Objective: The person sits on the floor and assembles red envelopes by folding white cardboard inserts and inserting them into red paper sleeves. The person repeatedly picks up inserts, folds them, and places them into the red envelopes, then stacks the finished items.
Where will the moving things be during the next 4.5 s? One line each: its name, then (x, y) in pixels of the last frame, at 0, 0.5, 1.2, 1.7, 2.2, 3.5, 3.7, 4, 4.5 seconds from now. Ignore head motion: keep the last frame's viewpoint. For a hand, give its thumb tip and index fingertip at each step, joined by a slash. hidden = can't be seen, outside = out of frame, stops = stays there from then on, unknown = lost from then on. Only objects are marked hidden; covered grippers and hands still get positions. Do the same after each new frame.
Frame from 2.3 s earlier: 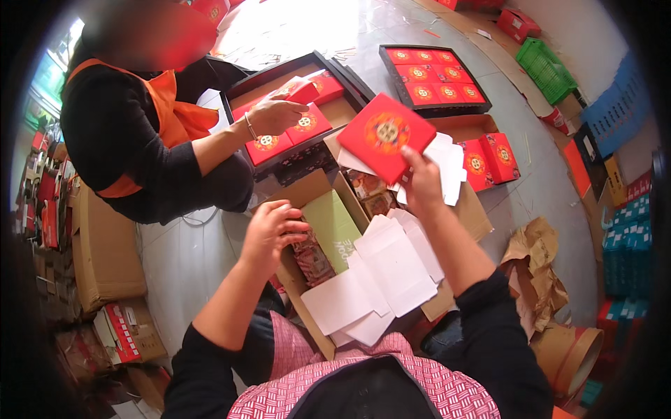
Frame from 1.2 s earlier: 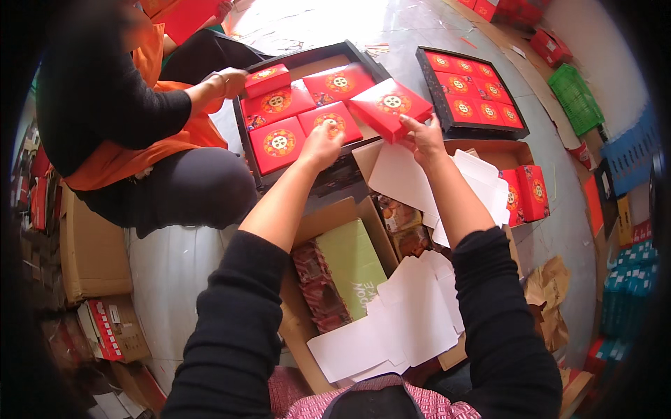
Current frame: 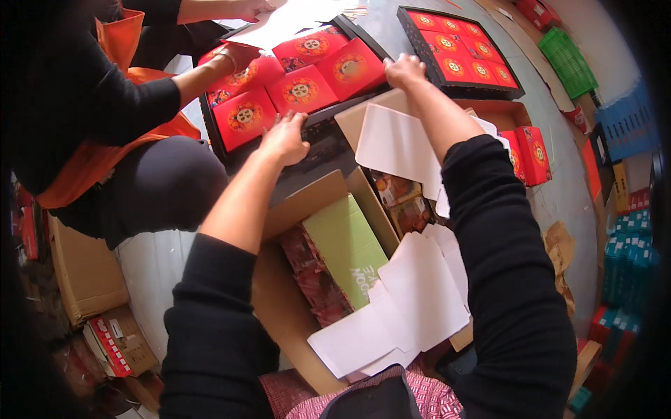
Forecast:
red and white folding box with round emblem: (393, 311) (393, 311) (397, 287) (425, 315) outside outside outside outside outside
right hand: (379, 59)/(395, 59) (418, 329)/(415, 320) (342, 340)/(337, 324) (398, 374)/(396, 368) outside outside outside outside outside

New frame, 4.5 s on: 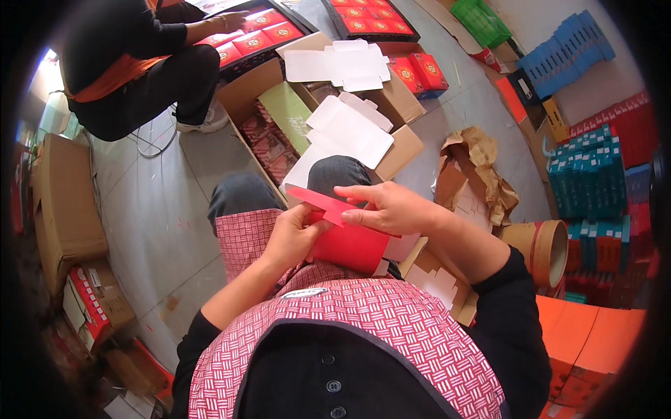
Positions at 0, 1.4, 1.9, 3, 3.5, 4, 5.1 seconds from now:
red and white folding box with round emblem: (346, 237) (339, 237) (343, 236) (341, 216) (353, 209) (345, 204) (349, 213)
left hand: (327, 222)/(329, 210) (321, 211)/(323, 213) (323, 210)/(324, 211) (315, 183)/(300, 172) (330, 192)/(320, 165) (309, 174)/(317, 167) (324, 180)/(326, 172)
right hand: (345, 217)/(340, 195) (353, 219)/(334, 201) (363, 223)/(340, 204) (372, 209)/(354, 176) (391, 188)/(385, 175) (380, 175)/(371, 168) (348, 174)/(338, 167)

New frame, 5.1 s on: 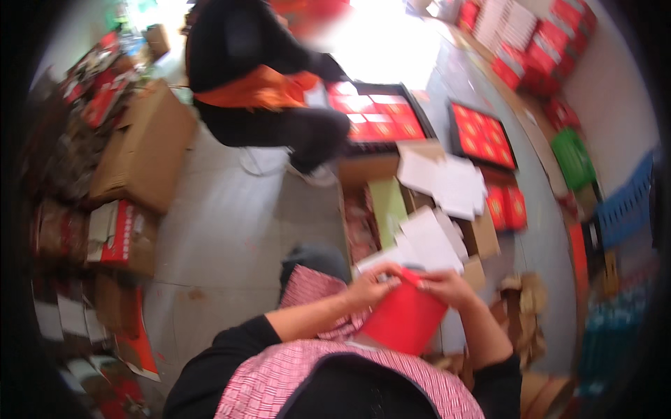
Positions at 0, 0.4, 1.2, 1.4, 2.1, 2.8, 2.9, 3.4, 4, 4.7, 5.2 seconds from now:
red and white folding box with round emblem: (404, 316) (403, 317) (403, 322) (404, 319) (407, 323) (405, 324) (405, 324) (401, 322) (357, 268) (345, 161) (363, 198)
left hand: (397, 283)/(402, 277) (393, 282)/(395, 266) (392, 286)/(399, 279) (391, 283)/(397, 277) (419, 297)/(417, 290) (430, 297)/(428, 293) (428, 297)/(426, 293) (398, 287)/(402, 284) (347, 231)/(359, 214) (310, 154)/(315, 149) (329, 180)/(342, 172)
right hand: (418, 286)/(412, 277) (417, 286)/(407, 274) (413, 280)/(410, 278) (445, 285)/(439, 282) (439, 294)/(433, 290) (444, 298)/(437, 294) (443, 300)/(437, 296) (437, 310)/(440, 296) (389, 239)/(382, 233) (358, 254)/(359, 250) (444, 246)/(449, 226)

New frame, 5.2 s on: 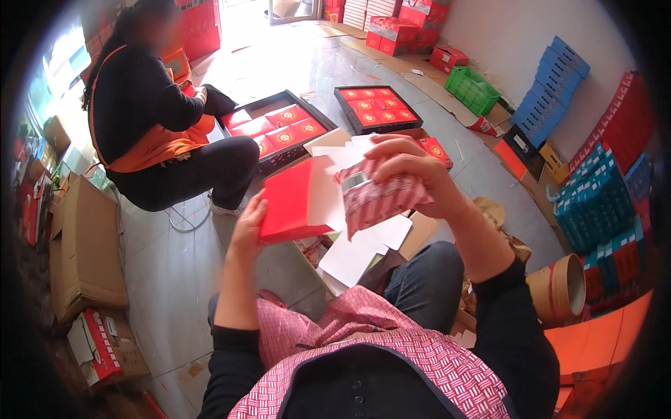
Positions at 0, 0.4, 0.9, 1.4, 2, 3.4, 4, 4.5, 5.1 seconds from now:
red and white folding box with round emblem: (297, 201) (340, 247) (407, 258) (395, 305) (397, 301) (399, 301) (401, 304) (402, 305) (395, 307)
pastry in striped wrapper: (380, 195) (391, 233) hidden hidden hidden hidden hidden hidden hidden
left hand: (261, 198)/(268, 187) (309, 238)/(319, 221) (375, 286)/(350, 254) (365, 279)/(372, 271) (373, 280)/(379, 276) (385, 286)/(382, 278) (391, 290)/(388, 284) (391, 290)/(387, 285) (393, 296)/(389, 285)
right hand: (382, 199)/(378, 180) (403, 217)/(375, 215) (430, 264)/(448, 236) (423, 286)/(417, 279) (402, 270)/(401, 272) (404, 263)/(399, 260) (422, 279)/(417, 274) (425, 287)/(421, 280) (427, 281)/(416, 286)

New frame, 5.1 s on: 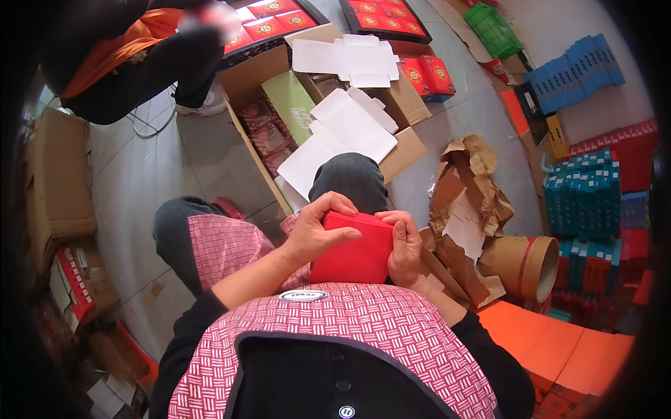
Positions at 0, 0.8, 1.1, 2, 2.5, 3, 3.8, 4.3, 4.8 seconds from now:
red and white folding box with round emblem: (354, 249) (352, 250) (344, 246) (290, 59) (314, 59) (230, 37) (246, 26) stops
left hand: (354, 234)/(352, 217) (337, 216)/(348, 217) (319, 206)/(325, 197) (256, 50)/(259, 50) (293, 63)/(293, 62) (220, 22)/(214, 25) (280, 175)/(283, 167) (299, 188)/(298, 181) (311, 171)/(306, 172)
right hand: (399, 222)/(385, 224) (396, 223)/(382, 229) (393, 213)/(380, 204) (307, 63)/(301, 62) (322, 60)/(318, 63) (369, 76)/(366, 77) (303, 203)/(310, 187) (327, 194)/(327, 194) (340, 180)/(346, 180)

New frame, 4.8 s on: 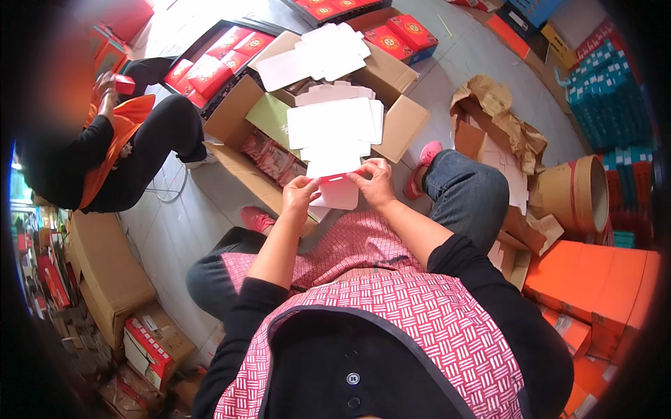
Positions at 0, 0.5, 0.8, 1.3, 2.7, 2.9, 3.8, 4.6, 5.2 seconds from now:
red and white folding box: (332, 136) (330, 137) (333, 138) (356, 194) (371, 239) (367, 240) (358, 240) (352, 240) (355, 171)
left hand: (319, 178)/(315, 182) (323, 183)/(320, 186) (317, 180)/(315, 171) (319, 213)/(328, 199) (355, 239)/(347, 213) (351, 242)/(343, 218) (338, 225)/(345, 219) (333, 223)/(338, 215) (296, 179)/(258, 160)
right hand: (350, 176)/(356, 174) (357, 176)/(358, 180) (374, 168)/(365, 175) (332, 157)/(314, 172) (377, 206)/(355, 199) (372, 210)/(351, 203) (369, 218)/(348, 210) (371, 227)/(346, 211) (386, 172)/(383, 133)

